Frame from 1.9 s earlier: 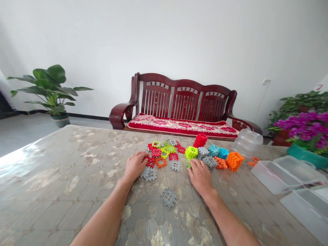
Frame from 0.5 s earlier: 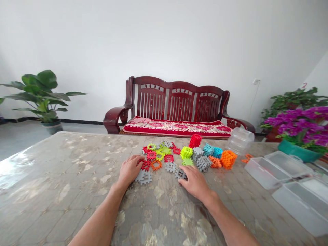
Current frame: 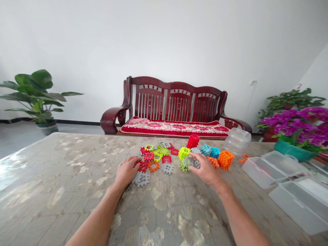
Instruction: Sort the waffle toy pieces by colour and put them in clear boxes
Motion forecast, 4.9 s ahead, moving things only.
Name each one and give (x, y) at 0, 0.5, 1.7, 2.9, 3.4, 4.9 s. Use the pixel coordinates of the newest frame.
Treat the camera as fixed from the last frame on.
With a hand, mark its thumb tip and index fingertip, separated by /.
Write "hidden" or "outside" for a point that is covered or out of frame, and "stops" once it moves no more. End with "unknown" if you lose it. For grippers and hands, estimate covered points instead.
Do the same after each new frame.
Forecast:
grey lattice waffle piece: (193, 163) (201, 159) (201, 161) (201, 161) (201, 161) hidden
grey waffle piece with holes: (168, 168) (168, 168) (168, 168) (168, 170) (174, 166) hidden
solid grey waffle piece: (138, 178) (138, 178) (138, 178) (138, 178) (138, 178) (145, 173)
grey grid waffle piece: (143, 180) (143, 180) (143, 180) (143, 180) (143, 180) (152, 180)
left hand: (138, 163)/(142, 160) (138, 163)/(141, 160) (145, 166)/(142, 157) (134, 164)/(135, 159) stops
right hand: (192, 167)/(188, 155) (205, 161)/(202, 149) (174, 177)/(170, 165) (171, 168)/(170, 162) (176, 169)/(172, 155) (147, 192)/(145, 174)

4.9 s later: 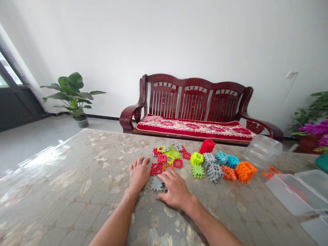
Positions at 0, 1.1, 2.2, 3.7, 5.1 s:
solid grey waffle piece: (157, 184) (180, 176) (211, 158) hidden hidden
grey grid waffle piece: (163, 187) hidden (180, 177) (212, 158) hidden
right hand: (159, 194)/(157, 177) (181, 181)/(178, 166) (208, 161)/(204, 151) (211, 158)/(211, 149) (176, 170)/(173, 165)

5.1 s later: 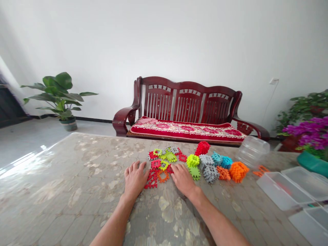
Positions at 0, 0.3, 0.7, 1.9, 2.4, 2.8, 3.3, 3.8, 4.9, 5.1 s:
red waffle piece: (171, 169) (175, 172) (174, 175) (205, 143) (203, 144) hidden hidden hidden hidden hidden
red waffle piece with holes: (156, 164) (156, 164) (156, 164) (156, 164) (156, 164) (156, 164) (156, 164) (157, 165) (180, 155) (186, 155)
right hand: (173, 174)/(170, 168) (181, 168)/(175, 164) (174, 179)/(173, 170) (204, 143)/(207, 137) (203, 141)/(206, 139) (178, 162)/(175, 158) (157, 167)/(156, 163) (160, 167)/(159, 162) (181, 156)/(178, 153) (163, 170)/(165, 161)

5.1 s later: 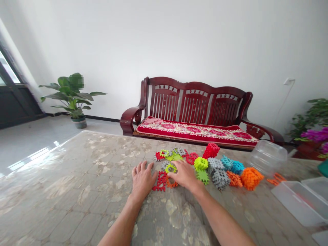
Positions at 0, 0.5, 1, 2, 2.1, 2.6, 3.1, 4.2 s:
lime ring waffle piece: (171, 169) (180, 168) (184, 177) (204, 158) (204, 158) (202, 161) stops
orange frame waffle piece: (172, 182) (172, 182) (172, 182) (172, 182) (172, 182) (172, 182) (177, 179) (198, 171)
right hand: (170, 172)/(171, 163) (180, 170)/(177, 168) (184, 177)/(185, 168) (204, 161)/(202, 148) (205, 161)/(203, 148) (188, 173)/(185, 164) (179, 180)/(176, 173) (196, 173)/(196, 163)

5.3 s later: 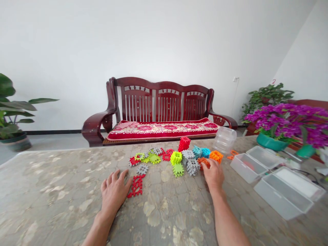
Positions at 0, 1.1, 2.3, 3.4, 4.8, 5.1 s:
lime frame waffle piece: hidden hidden hidden (155, 164) (158, 175) (158, 175)
solid lime waffle piece: (154, 159) (154, 159) (154, 159) hidden (147, 175) (148, 176)
red openwork waffle pieces: (136, 186) (145, 185) (152, 192) stops
grey perforated waffle piece: (157, 151) (157, 151) (157, 151) hidden (153, 167) (154, 168)
left hand: (129, 178)/(127, 171) (136, 181)/(130, 171) (149, 165)/(148, 157) (164, 161)/(166, 154) (140, 173)/(140, 165) (123, 171)/(122, 166)
right hand: (205, 161)/(205, 159) (149, 197)/(144, 186) (165, 178)/(159, 180) (167, 175)/(161, 177) (165, 174)/(160, 173) (164, 178)/(158, 175)

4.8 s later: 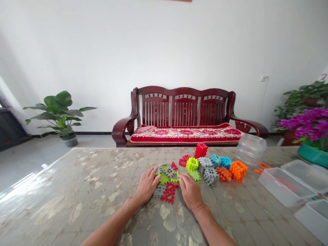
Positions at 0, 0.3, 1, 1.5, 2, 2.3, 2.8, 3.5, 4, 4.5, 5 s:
lime frame waffle piece: (174, 179) (174, 179) (177, 183) (184, 175) (195, 162) (194, 162) (191, 161) stops
solid lime waffle piece: (164, 178) (165, 179) (165, 179) (165, 179) (165, 179) (165, 179) (165, 179) (165, 179) (161, 177) (159, 177) (177, 178)
left hand: (157, 175)/(158, 167) (143, 172)/(142, 167) (141, 177)/(142, 172) stops
right hand: (181, 179)/(176, 178) (180, 183)/(174, 179) (184, 191)/(178, 186) (187, 181)/(186, 173) (198, 164)/(198, 154) (195, 167)/(194, 152) (194, 165)/(189, 152) (167, 185)/(164, 177) (165, 181)/(161, 178) (163, 175)/(160, 174) (178, 181)/(176, 170)

